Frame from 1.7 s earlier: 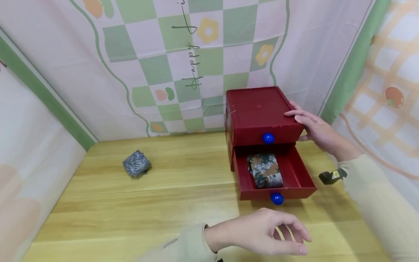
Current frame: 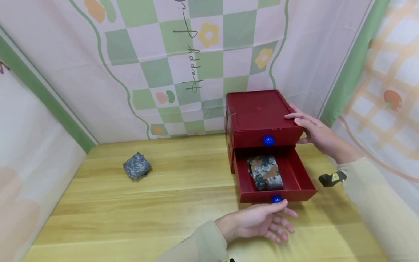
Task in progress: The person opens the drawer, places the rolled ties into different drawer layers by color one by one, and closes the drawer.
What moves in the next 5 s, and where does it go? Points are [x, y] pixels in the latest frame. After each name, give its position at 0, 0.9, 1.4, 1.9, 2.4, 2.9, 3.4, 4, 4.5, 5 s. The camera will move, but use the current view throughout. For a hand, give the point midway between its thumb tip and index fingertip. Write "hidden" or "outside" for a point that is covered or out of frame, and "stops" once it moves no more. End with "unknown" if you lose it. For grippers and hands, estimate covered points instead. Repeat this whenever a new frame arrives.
red drawer with blue knob: [276, 194] [277, 194] [277, 194] [275, 191] [273, 187] [273, 183] [273, 180] [268, 173] [268, 170] [266, 166]
left hand: [302, 210] [301, 210] [300, 209] [300, 205] [297, 199] [295, 193] [294, 189] [288, 181] [287, 177] [286, 173]

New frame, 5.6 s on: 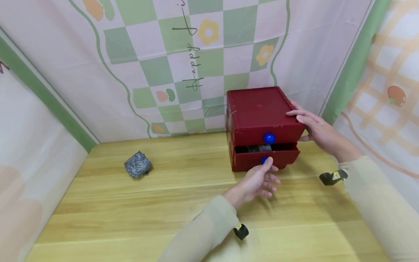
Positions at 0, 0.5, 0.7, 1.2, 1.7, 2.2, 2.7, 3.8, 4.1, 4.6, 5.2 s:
left hand: [284, 165] [284, 162] [283, 160] [283, 158] [282, 159] [281, 160] [282, 165] [275, 170] [276, 170] [275, 171] [276, 174]

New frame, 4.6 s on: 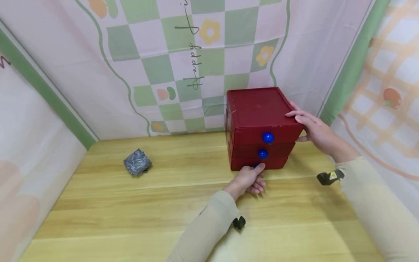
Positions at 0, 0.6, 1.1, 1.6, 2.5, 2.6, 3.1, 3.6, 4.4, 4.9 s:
red drawer with blue knob: [259, 164] [259, 165] [260, 169] [261, 172] [264, 180] [265, 181] [267, 186] [268, 187] [271, 200] [272, 201]
left hand: [273, 170] [274, 173] [275, 178] [277, 184] [282, 196] [283, 198] [285, 208] [289, 207] [291, 231] [293, 233]

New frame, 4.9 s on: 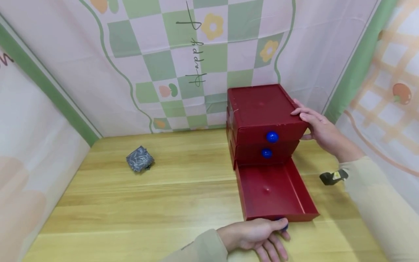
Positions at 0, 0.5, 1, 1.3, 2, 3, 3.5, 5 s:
left hand: [297, 232] [297, 229] [296, 233] [292, 239] [218, 165] [141, 138] [146, 147] [149, 156]

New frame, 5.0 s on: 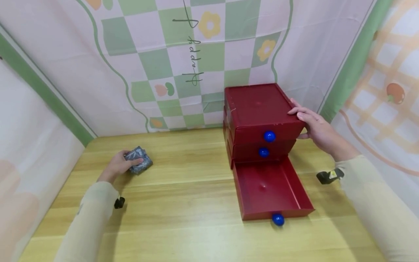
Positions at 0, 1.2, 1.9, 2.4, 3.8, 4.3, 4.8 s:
gray leaf-patterned rolled tie: [139, 160] [143, 159] [158, 159] [179, 159] [233, 164] [244, 168] [254, 175]
left hand: [145, 155] [151, 155] [167, 158] [189, 159] [243, 162] [254, 163] [264, 168]

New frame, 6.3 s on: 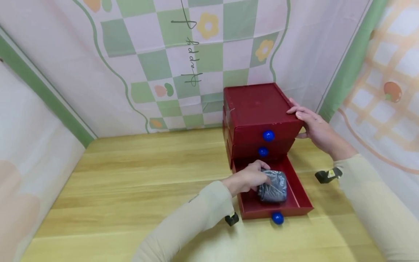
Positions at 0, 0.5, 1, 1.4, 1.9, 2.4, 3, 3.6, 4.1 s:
left hand: [278, 177] [271, 178] [269, 176] [270, 177] [271, 179] [280, 180] [298, 222] [302, 233] [297, 227]

